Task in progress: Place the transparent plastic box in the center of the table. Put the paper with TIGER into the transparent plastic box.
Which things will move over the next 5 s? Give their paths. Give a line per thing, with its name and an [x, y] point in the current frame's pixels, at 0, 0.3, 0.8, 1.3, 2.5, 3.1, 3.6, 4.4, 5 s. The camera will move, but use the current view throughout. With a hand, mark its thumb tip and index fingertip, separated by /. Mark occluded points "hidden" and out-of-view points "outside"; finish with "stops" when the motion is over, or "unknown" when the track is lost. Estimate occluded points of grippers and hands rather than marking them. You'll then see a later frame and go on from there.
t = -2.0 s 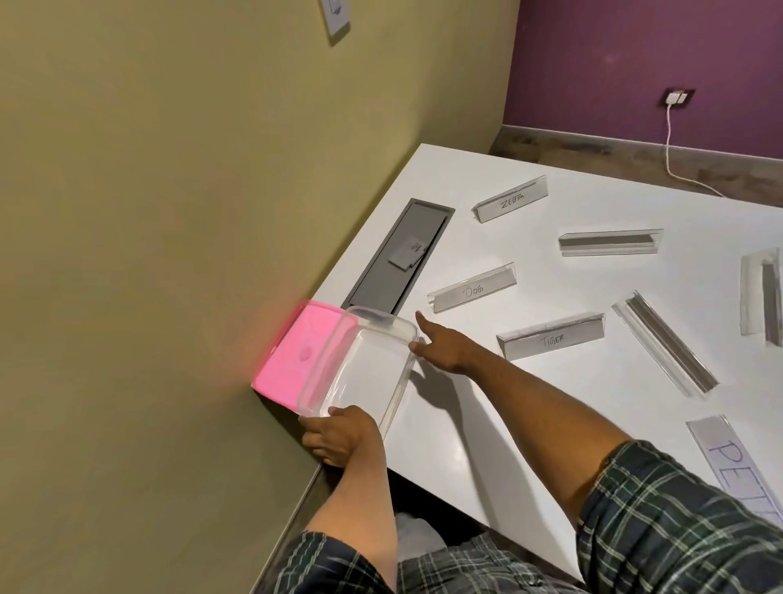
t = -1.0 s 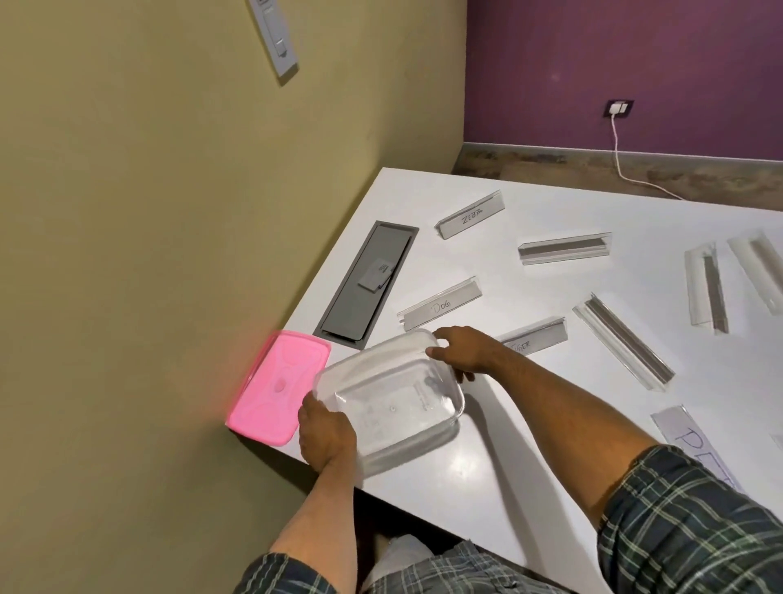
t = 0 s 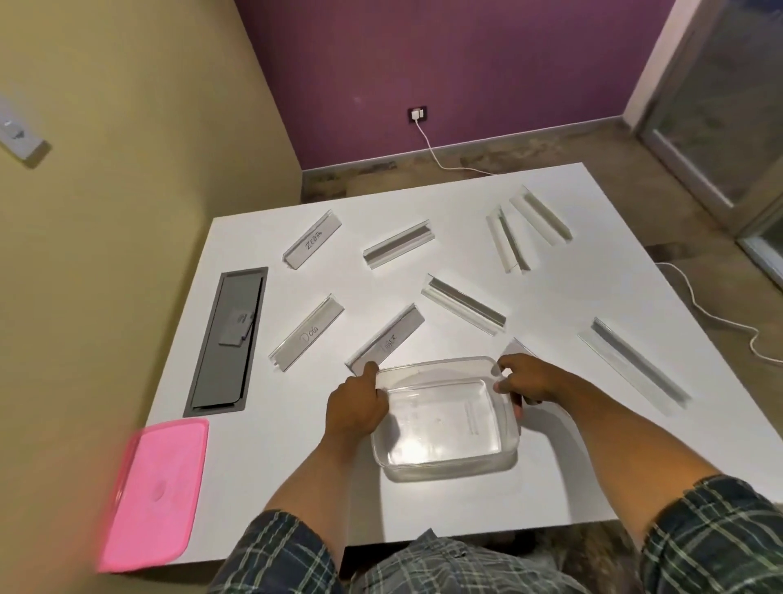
transparent plastic box: [444, 415] [445, 419] [446, 424] [446, 424] [446, 424] [446, 424] [448, 433] [443, 427] [440, 426]
TIGER name card holder: [387, 339] [387, 339] [387, 339] [382, 337] [401, 326] [428, 360] [439, 385] [431, 411] [427, 411]
left hand: [374, 390]/[373, 372] [380, 394]/[376, 376] [356, 367]/[351, 366] [354, 369]/[336, 357] [375, 348]/[354, 330] [400, 390]/[374, 342] [369, 397]/[374, 395] [371, 389]/[376, 380] [377, 389]/[379, 383]
right hand: [505, 389]/[503, 383] [500, 390]/[500, 382] [454, 324]/[460, 312] [411, 319]/[420, 297] [437, 331]/[437, 297] [467, 372]/[449, 340] [482, 394]/[462, 361] [475, 403]/[462, 392] [474, 400]/[461, 396]

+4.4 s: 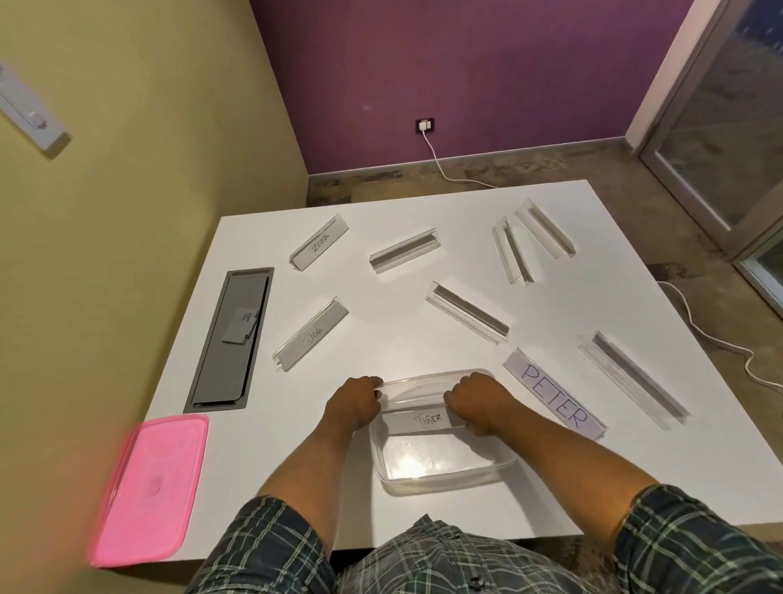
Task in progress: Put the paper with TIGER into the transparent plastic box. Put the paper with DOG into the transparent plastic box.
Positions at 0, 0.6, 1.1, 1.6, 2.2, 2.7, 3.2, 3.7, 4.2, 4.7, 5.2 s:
DOG name card holder: [311, 333] [311, 333] [311, 333] [311, 333] [308, 330] [319, 336] [382, 338] [432, 360] [440, 419] [434, 443] [435, 451]
left hand: [374, 392]/[379, 383] [380, 392]/[382, 387] [349, 352]/[342, 376] [292, 358]/[262, 354] [282, 360]/[268, 350] [287, 352]/[277, 346] [336, 335]/[338, 335] [385, 347]/[378, 366] [379, 385]/[390, 390] stops
right hand: [476, 410]/[464, 398] [476, 407]/[463, 403] [385, 350]/[416, 358] [352, 319]/[357, 300] [328, 324]/[336, 292] [355, 329]/[348, 300] [424, 348]/[423, 317] [466, 370]/[450, 337] [476, 408]/[450, 381] [471, 439]/[449, 409] [479, 457]/[455, 428]

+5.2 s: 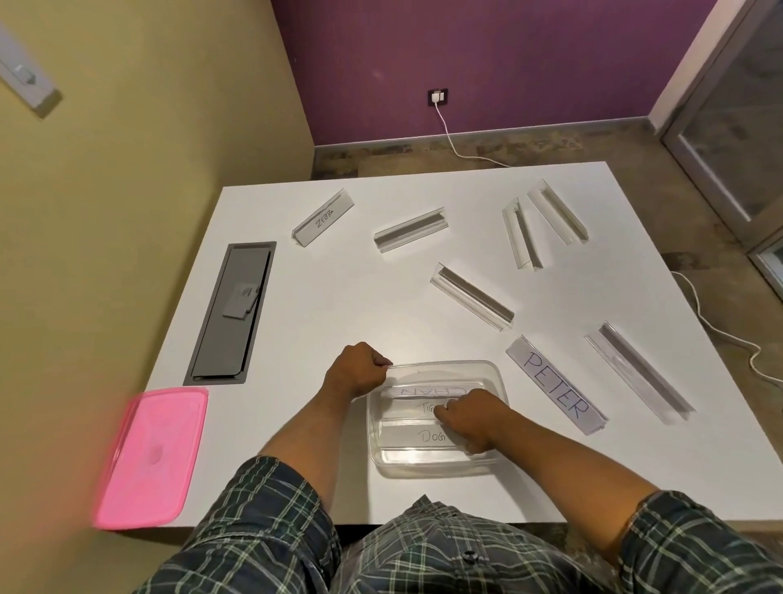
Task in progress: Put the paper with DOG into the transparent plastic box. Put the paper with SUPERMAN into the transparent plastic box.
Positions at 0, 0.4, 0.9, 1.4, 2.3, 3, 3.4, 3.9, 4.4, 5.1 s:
SUPERMAN name card holder: [472, 296] [472, 296] [472, 296] [472, 296] [469, 297] [420, 293] [409, 299] [416, 365] [439, 381] [435, 406]
left hand: [379, 368]/[390, 368] [376, 372]/[392, 370] [394, 348]/[388, 363] [425, 305]/[416, 286] [450, 280]/[439, 265] [416, 265]/[403, 275] [405, 286]/[409, 288] [420, 352]/[434, 349] [432, 371]/[441, 368] [400, 405]/[402, 387]
right hand: [476, 444]/[453, 414] [479, 454]/[453, 417] [440, 403]/[455, 397] [516, 310]/[522, 302] [516, 318]/[511, 319] [451, 309]/[451, 302] [419, 324]/[425, 307] [447, 378]/[438, 327] [475, 399]/[463, 366] [464, 413]/[469, 386]

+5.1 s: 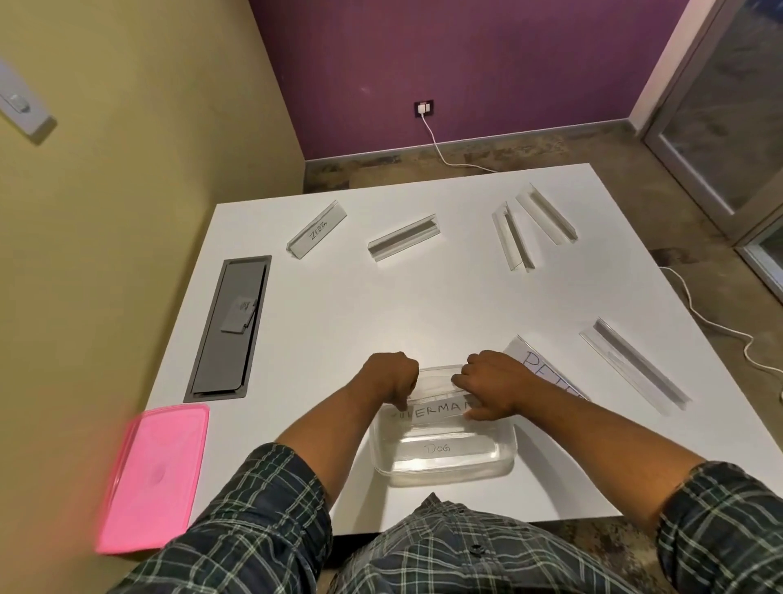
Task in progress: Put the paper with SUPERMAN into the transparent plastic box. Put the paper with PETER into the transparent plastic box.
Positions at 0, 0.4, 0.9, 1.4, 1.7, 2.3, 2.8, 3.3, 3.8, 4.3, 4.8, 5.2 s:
PETER / ALPHA name card holder: [547, 371] [547, 371] [547, 371] [547, 371] [547, 371] [562, 383] [529, 340] [444, 334] [390, 352] [411, 391] [437, 411] [448, 418]
left hand: [402, 409]/[403, 392] [395, 403]/[396, 393] [423, 390]/[407, 393] [470, 337]/[477, 334] [501, 353]/[495, 337] [530, 362]/[532, 351] [538, 304]/[497, 280] [437, 307]/[420, 309] [394, 326]/[382, 329] [423, 370]/[430, 359] [463, 401]/[447, 385] [441, 408]/[428, 399]
right hand: [465, 414]/[468, 387] [471, 410]/[468, 401] [462, 402]/[468, 396] [545, 333]/[543, 331] [614, 398]/[602, 377] [613, 419]/[607, 414] [570, 379]/[567, 371] [476, 362]/[474, 340] [415, 375]/[432, 373] [449, 376]/[444, 328] [473, 425]/[470, 402] [489, 425]/[497, 398]

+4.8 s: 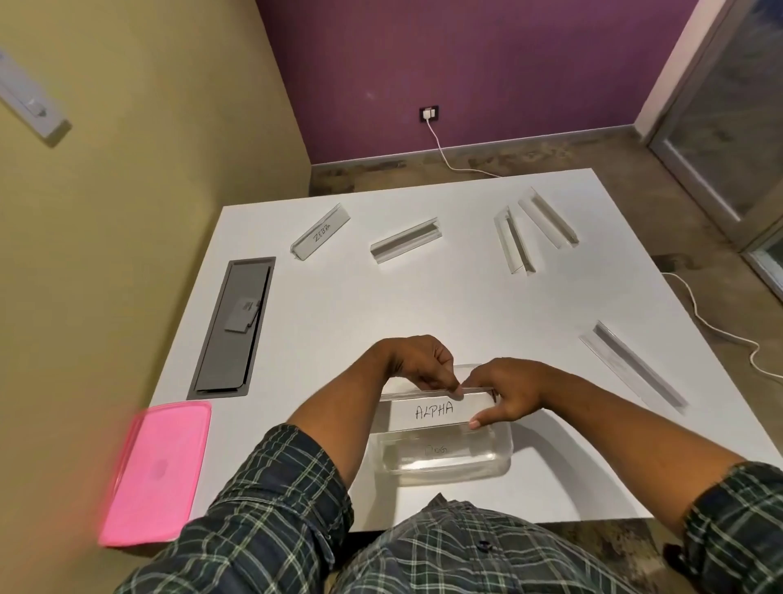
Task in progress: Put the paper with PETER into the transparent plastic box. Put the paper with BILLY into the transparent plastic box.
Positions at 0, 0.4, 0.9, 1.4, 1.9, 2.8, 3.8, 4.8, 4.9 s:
PETER / ALPHA name card holder: [434, 410] [445, 417] [434, 441] [435, 445] [438, 442] hidden hidden [436, 442] [436, 442]
purple-lettered BUTTER name card holder: [635, 365] [635, 365] [635, 365] [635, 365] [635, 365] [635, 365] [599, 334] [412, 300] [408, 299]
left hand: [459, 401]/[444, 384] [438, 408]/[426, 398] [388, 439]/[391, 429] [392, 439]/[391, 437] [432, 407]/[427, 415] [579, 350]/[568, 324] [577, 305]/[562, 287] [413, 282]/[383, 274] [415, 286]/[397, 287]
right hand: [469, 425]/[467, 402] [486, 425]/[495, 399] [471, 444]/[481, 410] [484, 424]/[479, 422] [463, 394]/[479, 393] [698, 419]/[691, 413] [639, 352]/[638, 360] [431, 336]/[443, 322] [422, 334]/[436, 321]

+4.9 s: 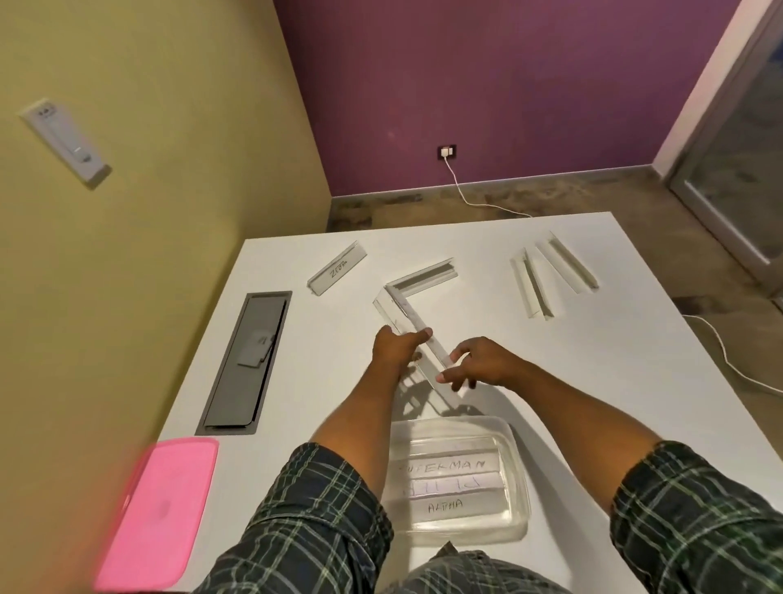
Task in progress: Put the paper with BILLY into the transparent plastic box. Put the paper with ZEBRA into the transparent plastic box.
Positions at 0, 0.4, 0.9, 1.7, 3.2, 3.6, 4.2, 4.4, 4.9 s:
purple-lettered BUTTER name card holder: [422, 347] [430, 368] [430, 432] [439, 461] [443, 465] [445, 467] [445, 467] hidden hidden
left hand: [430, 334]/[411, 332] [422, 372]/[424, 368] [423, 432]/[436, 423] [410, 470]/[412, 439] [401, 458]/[396, 454] [405, 389]/[388, 394] [332, 301]/[322, 290] [320, 296]/[302, 285] [324, 288]/[298, 279]
right hand: [436, 384]/[451, 370] [448, 377]/[465, 357] [467, 454]/[449, 414] [480, 463]/[464, 436] [474, 458]/[476, 445] [439, 373]/[457, 370] [388, 264]/[392, 258] [372, 260]/[379, 252] [349, 262]/[364, 241]

